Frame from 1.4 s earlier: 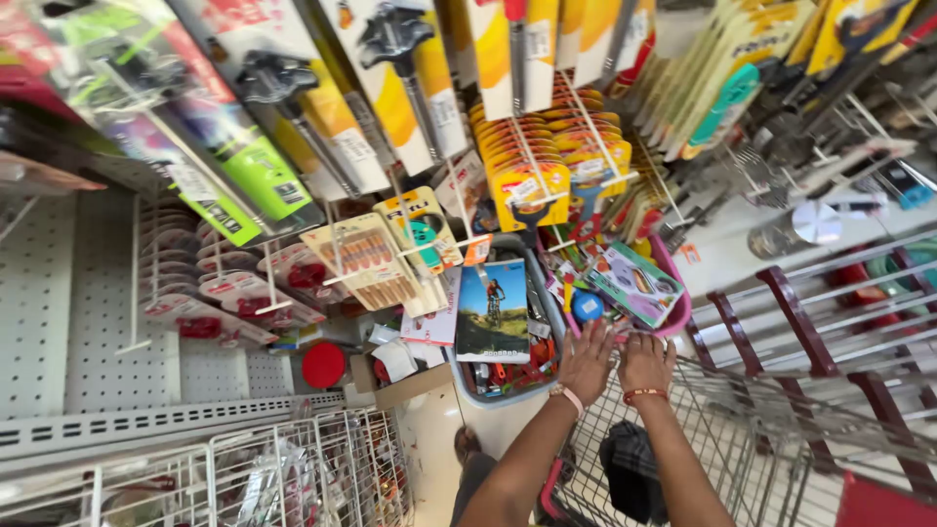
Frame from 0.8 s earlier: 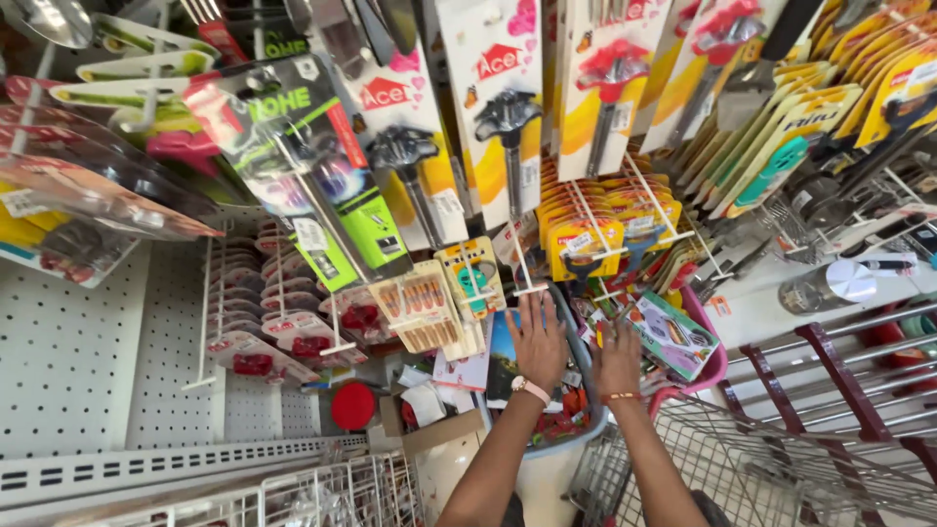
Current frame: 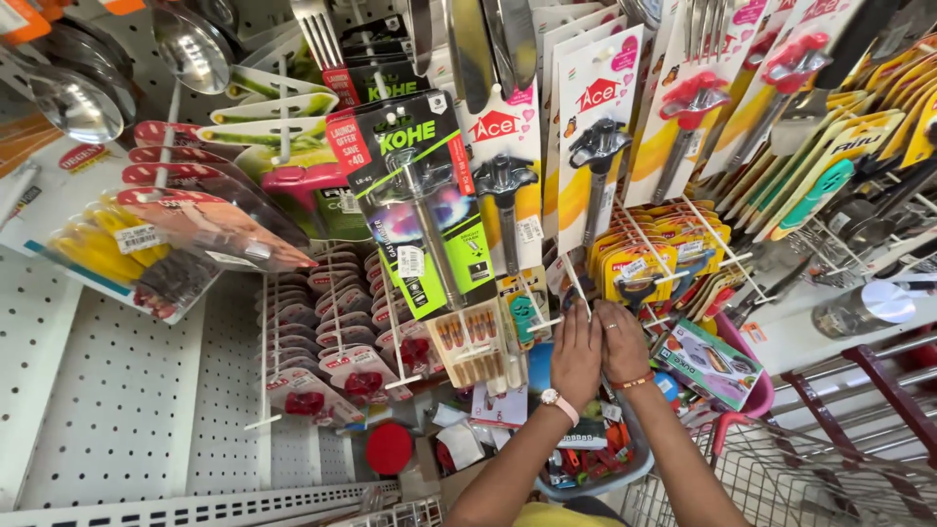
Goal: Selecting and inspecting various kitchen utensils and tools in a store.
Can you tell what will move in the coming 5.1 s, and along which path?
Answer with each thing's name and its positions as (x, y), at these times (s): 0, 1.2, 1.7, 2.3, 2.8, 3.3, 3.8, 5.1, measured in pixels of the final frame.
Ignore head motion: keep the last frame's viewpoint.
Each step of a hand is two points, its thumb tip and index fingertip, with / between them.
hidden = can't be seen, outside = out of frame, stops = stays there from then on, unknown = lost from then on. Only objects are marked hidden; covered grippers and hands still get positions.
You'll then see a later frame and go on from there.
bunch of white carded packs with red tools: (407, 334) (407, 334) (407, 334) (407, 334) (398, 318) (391, 328) (393, 321) (400, 310)
bunch of beige cutlery packs: (468, 347) (470, 349) (476, 355) (463, 341) (458, 345) (449, 355) (374, 332) (374, 332)
left hand: (594, 344)/(592, 310) (433, 348)/(418, 331) (451, 333)/(412, 319) (471, 355)/(445, 326) (412, 354)/(361, 342) (415, 361)/(367, 347) (415, 367)/(364, 345) (371, 346)/(368, 326)
right hand: (599, 323)/(597, 301) (504, 336)/(499, 315) (469, 281)/(477, 274) (464, 279)/(459, 257) (468, 287)/(465, 274) (465, 296)/(455, 287) (414, 340)/(405, 328) (423, 349)/(414, 317)

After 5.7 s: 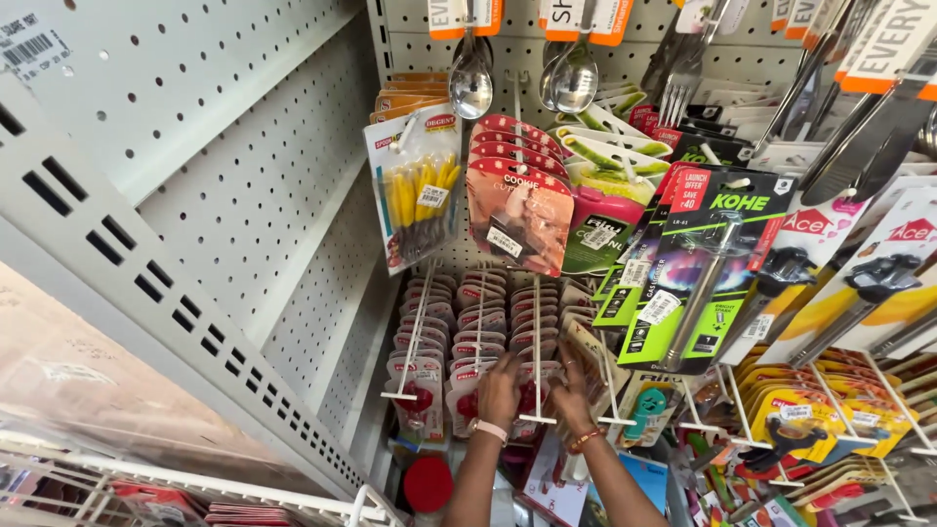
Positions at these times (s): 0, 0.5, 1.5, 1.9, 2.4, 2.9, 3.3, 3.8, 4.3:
bunch of white carded packs with red tools: (533, 344) (535, 342) (539, 367) (535, 369) (535, 367) (534, 369) (535, 376) (538, 374) (535, 387)
left hand: (510, 372)/(522, 357) (512, 378)/(522, 362) (519, 394)/(530, 370) (513, 399)/(523, 374) (509, 391)/(522, 360) (519, 391)/(525, 363) (521, 394)/(522, 366) (523, 393)/(524, 366) (535, 396)/(524, 365)
right hand: (550, 376)/(558, 335) (546, 369)/(546, 356) (574, 359)/(576, 341) (551, 356)/(547, 346) (549, 353)/(545, 343) (550, 354)/(544, 334) (550, 347)/(543, 336) (542, 326)/(544, 291) (544, 331)/(543, 318)

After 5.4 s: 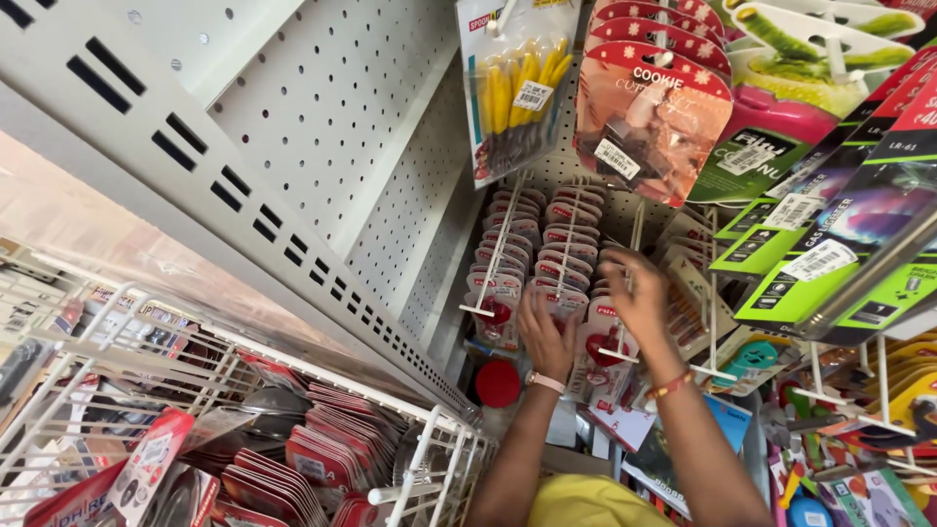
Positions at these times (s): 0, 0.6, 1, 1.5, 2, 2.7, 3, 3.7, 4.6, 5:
bunch of white carded packs with red tools: (612, 329) (612, 329) (612, 329) (612, 329) (612, 329) (612, 329) (612, 329) (624, 302) (657, 345) (657, 345)
bunch of white carded packs with red tools: (561, 278) (549, 263) (553, 276) (552, 285) (548, 296) (557, 298) (561, 294) (562, 307) stops
left hand: (577, 311)/(546, 288) (549, 293)/(530, 256) (560, 294)/(539, 259) (552, 297)/(533, 267) (522, 282)/(462, 262) (538, 294)/(481, 275) (584, 324)/(531, 301) (677, 365)/(634, 332) outside outside
right hand: (621, 257)/(624, 246) (553, 276)/(535, 252) (558, 234)/(554, 213) (543, 237)/(552, 222) (495, 256)/(507, 210) (533, 281)/(547, 231) (580, 310)/(586, 268) (788, 357)/(797, 346) outside outside

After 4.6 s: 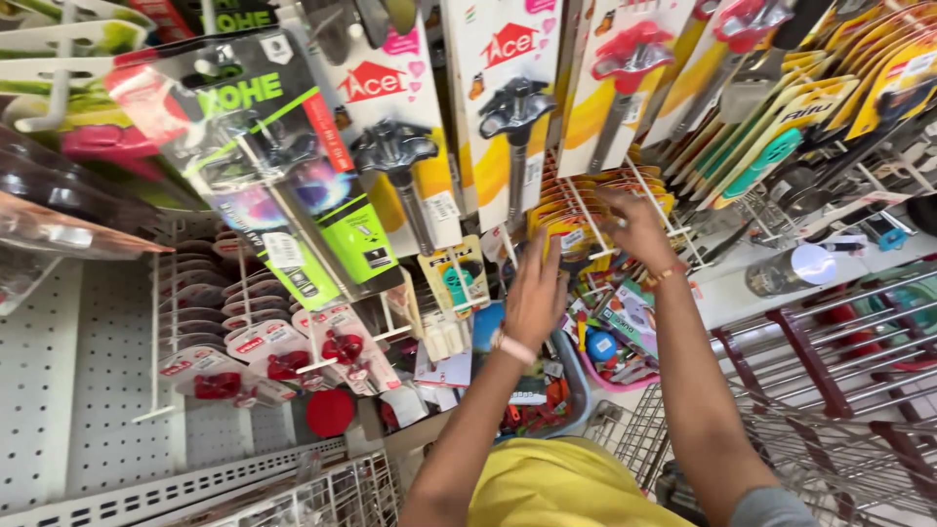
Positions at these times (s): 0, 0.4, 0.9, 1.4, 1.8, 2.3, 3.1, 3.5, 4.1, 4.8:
wire shopping cart with red handle: (761, 461) (761, 461) (761, 461) (761, 461) (761, 461) (806, 490) (933, 408) (933, 408) (933, 408) hidden
left hand: (563, 278)/(553, 235) (556, 229)/(557, 198) (574, 238)/(573, 189) (581, 262)/(577, 205) (587, 264)/(576, 207) (635, 266)/(631, 235) (623, 252)/(623, 247) (624, 247)/(617, 236) (635, 243)/(623, 234) (670, 250)/(653, 225)
right hand: (599, 216)/(600, 188) (598, 234)/(589, 194) (669, 191)/(670, 153) (641, 213)/(642, 170) (674, 224)/(693, 194) (663, 380)/(666, 372) (664, 302)/(672, 279) (643, 246)/(647, 230) (640, 240)/(648, 234) (684, 255)/(680, 225)

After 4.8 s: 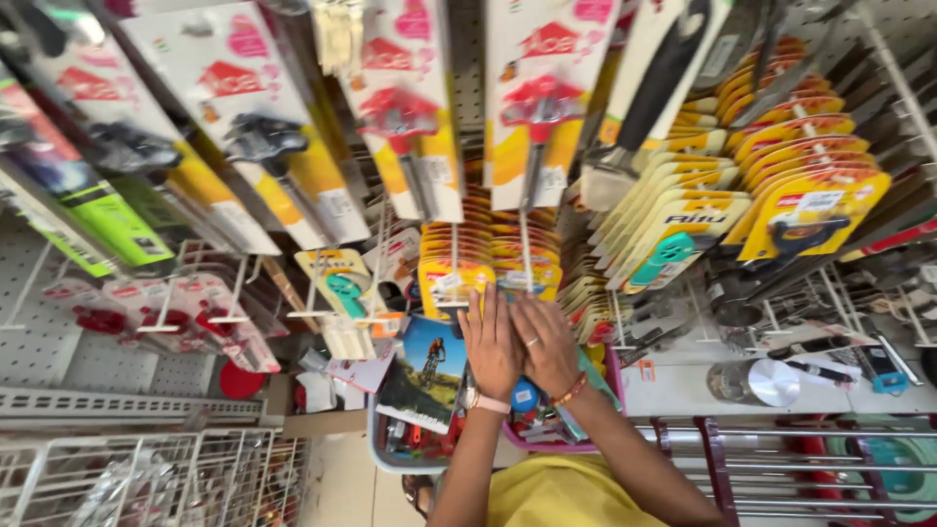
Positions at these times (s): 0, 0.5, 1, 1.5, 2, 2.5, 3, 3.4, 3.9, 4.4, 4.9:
bunch of pale yellow Ritu packs with teal tools: (662, 227) (662, 227) (687, 223) (692, 222) (688, 220) (685, 224) (689, 216) (695, 220) (685, 219) (677, 228) (679, 224)
left hand: (510, 323)/(499, 292) (673, 304)/(652, 263) (675, 266)/(629, 229) (682, 252)/(640, 212) (694, 257)/(640, 210) (680, 262)/(629, 211) (683, 260)/(639, 205) (697, 255)/(642, 202) (635, 194)/(604, 174) (623, 194)/(615, 164) (618, 198)/(608, 174)
right hand: (518, 334)/(518, 302) (681, 305)/(705, 281) (680, 273)/(694, 240) (675, 272)/(699, 234) (666, 269)/(677, 248) (667, 266)/(672, 248) (674, 262)/(694, 239) (682, 270)/(697, 230) (689, 263)/(698, 230) (657, 279)/(655, 257) (730, 249)/(711, 230)

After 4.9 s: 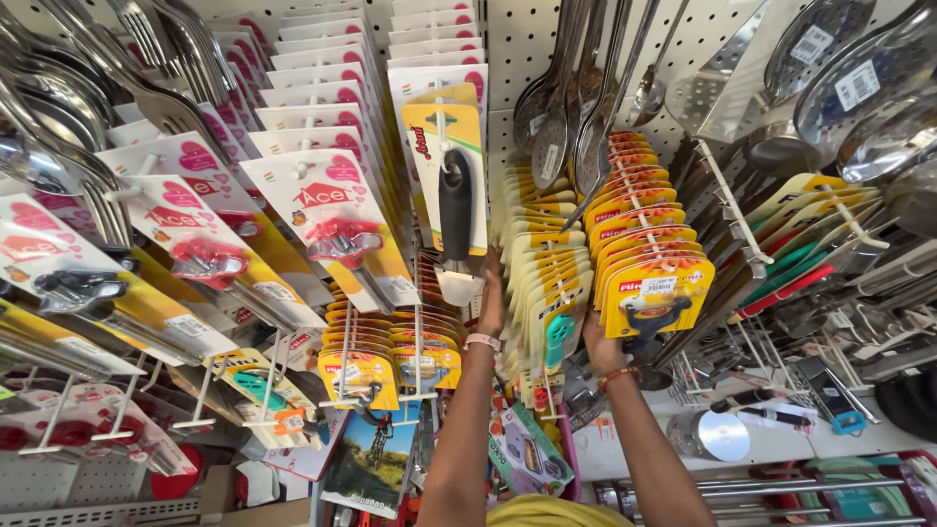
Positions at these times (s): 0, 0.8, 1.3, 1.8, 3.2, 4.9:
bunch of pale yellow Ritu packs with teal tools: (549, 290) (552, 289) (562, 285) (539, 242) stops
long steel ladle: (608, 143) (608, 143) (608, 143) (608, 143) (608, 143) (657, 62)
left hand: (492, 270)/(489, 244) (494, 257)/(498, 254) (511, 273)/(501, 254) (638, 323)/(634, 285) (587, 198)/(556, 153) (619, 186)/(640, 165)
right hand: (609, 307)/(595, 288) (583, 299)/(595, 292) (602, 299)/(592, 293) (666, 337)/(672, 330) (654, 263)/(687, 232) unknown

